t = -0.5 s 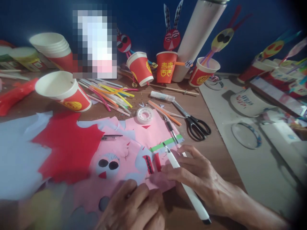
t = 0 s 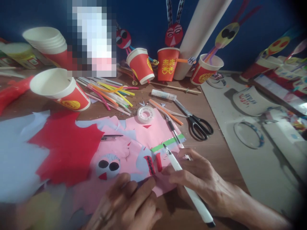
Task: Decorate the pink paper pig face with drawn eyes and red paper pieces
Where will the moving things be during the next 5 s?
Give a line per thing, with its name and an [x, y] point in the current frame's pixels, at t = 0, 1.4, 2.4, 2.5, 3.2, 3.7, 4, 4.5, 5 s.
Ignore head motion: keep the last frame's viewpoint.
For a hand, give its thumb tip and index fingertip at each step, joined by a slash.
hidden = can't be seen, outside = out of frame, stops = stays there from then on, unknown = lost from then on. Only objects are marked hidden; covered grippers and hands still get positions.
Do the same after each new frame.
white marker pen with black end: [189, 187] [215, 183] [202, 185] [202, 185] [204, 186] [206, 181] [203, 179] [200, 179] [202, 181]
left hand: [157, 205]/[156, 201] [157, 199]/[157, 195] [162, 200]/[158, 194] [163, 200]/[157, 194] [161, 201]/[158, 196] [161, 203]/[158, 198] [162, 202]/[158, 196] [162, 204]/[157, 197] [162, 204]/[158, 197]
right hand: [184, 178]/[171, 181] [190, 173]/[179, 174] [183, 173]/[178, 180] [182, 174]/[178, 180] [183, 175]/[180, 181] [183, 173]/[181, 176] [181, 172]/[179, 174] stops

